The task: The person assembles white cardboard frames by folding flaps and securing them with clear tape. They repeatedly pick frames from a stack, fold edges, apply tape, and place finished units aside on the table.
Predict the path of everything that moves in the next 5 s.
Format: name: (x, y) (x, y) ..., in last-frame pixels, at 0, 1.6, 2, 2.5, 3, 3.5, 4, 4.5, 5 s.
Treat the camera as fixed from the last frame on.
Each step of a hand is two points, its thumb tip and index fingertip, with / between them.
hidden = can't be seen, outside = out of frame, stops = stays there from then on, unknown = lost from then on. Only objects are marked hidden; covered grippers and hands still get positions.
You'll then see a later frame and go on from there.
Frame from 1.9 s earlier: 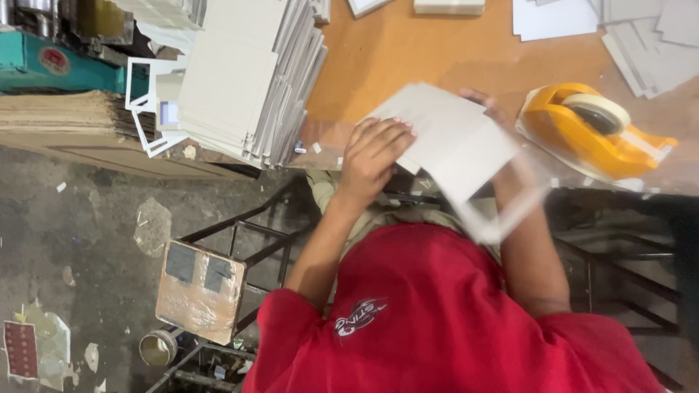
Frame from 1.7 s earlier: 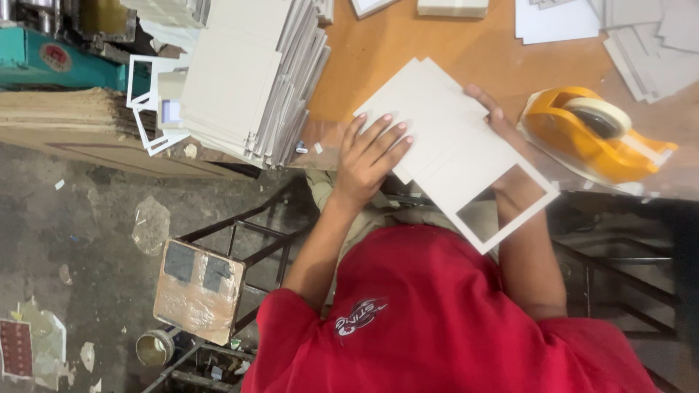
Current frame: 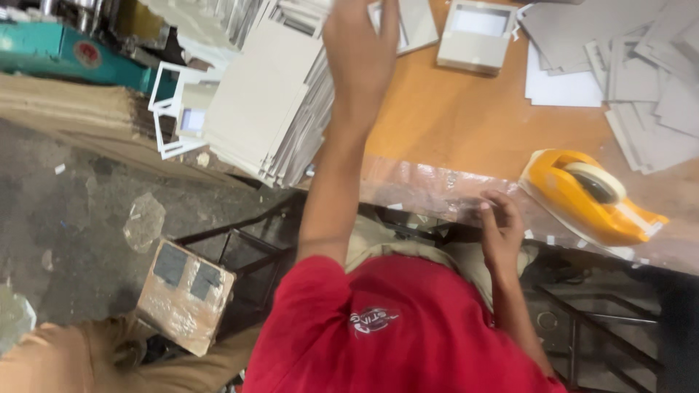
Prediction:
grey cardboard blank: hidden (368, 132) (433, 119) hidden hidden hidden hidden hidden hidden
stack of flat cardboard blanks: (268, 98) (268, 98) (268, 98) (268, 98) (268, 98) (280, 106) (281, 112) (268, 102) (279, 110)
right hand: (483, 206)/(487, 194) (458, 188)/(437, 164) (431, 184)/(441, 150) (448, 188)/(456, 162) (443, 200)/(442, 180) (432, 206)/(428, 192) (431, 207)/(428, 195) (437, 207)/(433, 196) (408, 201)/(401, 191)

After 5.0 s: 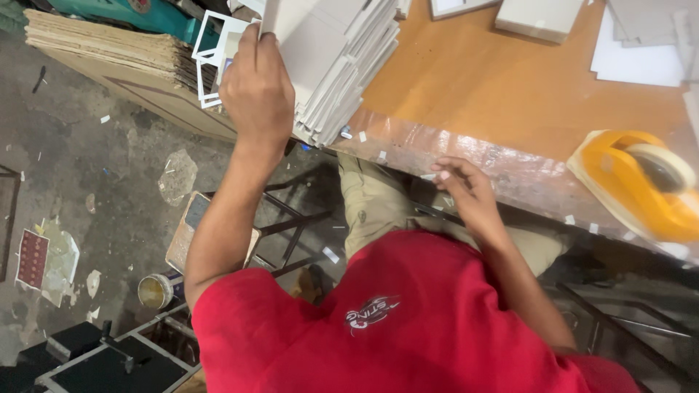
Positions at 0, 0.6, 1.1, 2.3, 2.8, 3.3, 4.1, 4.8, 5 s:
bunch of windowed cardboard blanks: hidden (448, 125) (446, 130) (462, 130) (466, 134) stops
stack of flat cardboard blanks: (322, 55) (332, 56) (325, 56) (334, 53) (333, 58) (331, 49) (339, 54) stops
left hand: (274, 43)/(268, 38) (368, 59)/(315, 1) (311, 35)/outside (346, 70)/outside (299, 67)/(301, 20) (428, 113)/(409, 57) (274, 52)/outside (340, 67)/outside (332, 65)/outside
right hand: (441, 173)/(435, 162) (462, 141)/(459, 126) (462, 148)/(453, 138) (473, 152)/(471, 142) (477, 152)/(473, 144) (471, 157)/(469, 152) (477, 153)/(473, 149) (474, 154)/(470, 148) (474, 156)/(468, 154)

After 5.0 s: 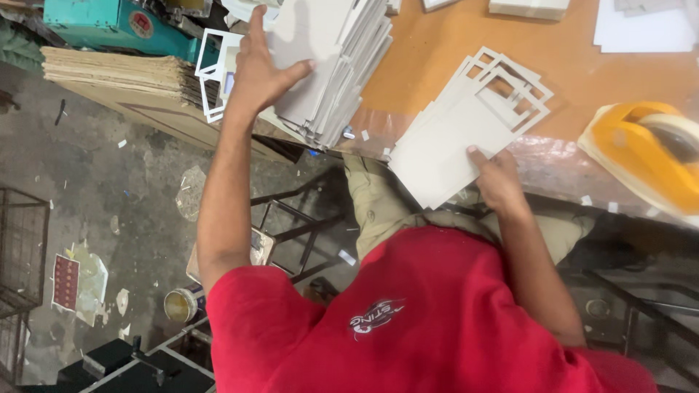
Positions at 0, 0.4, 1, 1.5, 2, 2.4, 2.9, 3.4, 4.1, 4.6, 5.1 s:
stack of flat cardboard blanks: (322, 60) (318, 58) (312, 63) (317, 62) (317, 62) (317, 62) (325, 59) (318, 62) (308, 62) (304, 62) (304, 57)
left hand: (316, 74)/(264, 4) (298, 63)/outside (260, 62)/outside (450, 154)/(428, 79) (451, 144)/(433, 86) (442, 152)/(436, 93) (343, 82)/(293, 4) (297, 64)/outside (265, 44)/outside (259, 39)/outside (264, 55)/outside
right hand: (471, 148)/(466, 146) (472, 147)/(467, 145) (471, 148)/(466, 146) (494, 135)/(475, 132) (507, 134)/(488, 125) (509, 135)/(488, 126) (475, 148)/(473, 137) (482, 149)/(478, 136) stops

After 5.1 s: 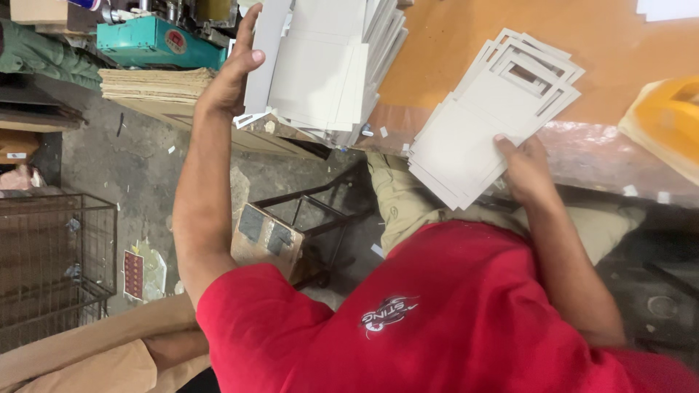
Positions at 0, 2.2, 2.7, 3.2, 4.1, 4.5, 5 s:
white cardboard blank with window: hidden hidden hidden (316, 48) (563, 100) (566, 87) (556, 93)
stack of flat cardboard blanks: (315, 60) (331, 76) stops
left hand: (266, 67)/(254, 4) (329, 102)/(282, 42) (326, 95)/(276, 36) (324, 118)/(247, 42) (530, 305)/(515, 295) (522, 301)/(515, 297) (524, 292)/(517, 293)

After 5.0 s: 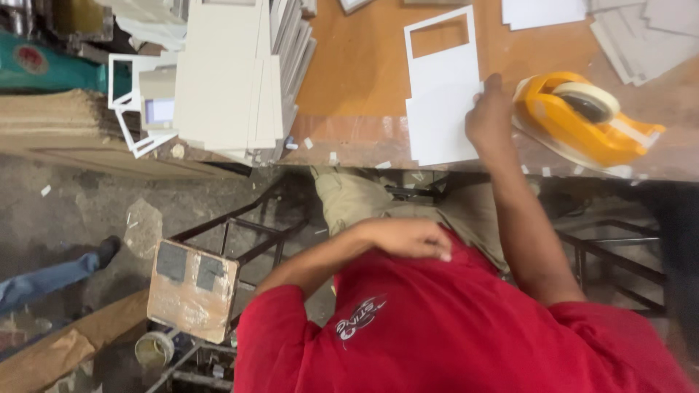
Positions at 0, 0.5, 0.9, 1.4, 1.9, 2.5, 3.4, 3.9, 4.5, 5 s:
yellow tape dispenser: (583, 118) (583, 118) (583, 118) (583, 118) (583, 118) (583, 118) (583, 118) (583, 118) (558, 126) (543, 107)
white cardboard blank with window: (443, 87) (423, 90) (425, 100) stops
small blue and white packet: (291, 144) (291, 144) (284, 143) (323, 153) (344, 149) (403, 170) hidden hidden hidden hidden
left hand: (446, 262)/(442, 264) (350, 187)/(349, 187) (285, 143)/(282, 155) (317, 157)/(309, 155) (332, 165)/(340, 155) (383, 176)/(396, 186) (411, 176)/(413, 175) (421, 161)/(421, 158) (499, 142)/(535, 73) (510, 89)/(567, 58)
right hand: (485, 104)/(484, 93) (464, 93)/(463, 86) (451, 96)/(461, 78) (379, 147)/(381, 138) (372, 155)/(366, 149) (399, 166)/(387, 167) (477, 134)/(472, 126) (588, 147)/(593, 137) (614, 134)/(616, 140) (575, 139)/(574, 141)

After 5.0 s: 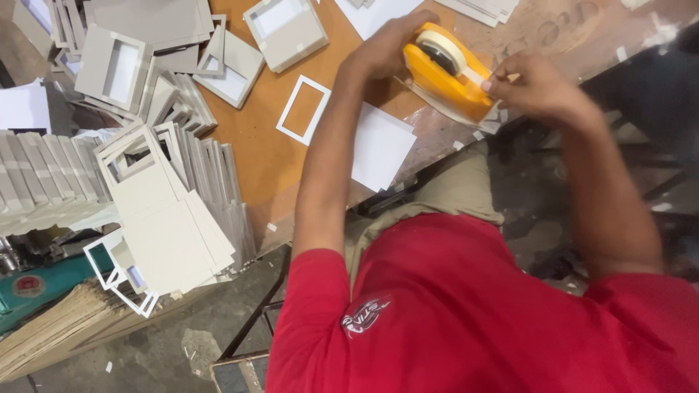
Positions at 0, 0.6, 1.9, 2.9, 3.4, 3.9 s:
yellow tape dispenser: (450, 72) (446, 61) (433, 70) stops
white cardboard blank with window: (360, 136) (360, 136) (354, 157) (332, 146) (331, 144) (344, 154)
left hand: (411, 77)/(437, 27) (402, 66)/(430, 16) (361, 122)/(358, 119) (362, 142)/(362, 145) (363, 142)/(361, 146) (350, 135)/(349, 136)
right hand: (489, 86)/(494, 86) (525, 93)/(535, 76) (392, 132)/(401, 99) (397, 131)/(379, 93) (389, 134)/(379, 104) (395, 93)/(407, 78)

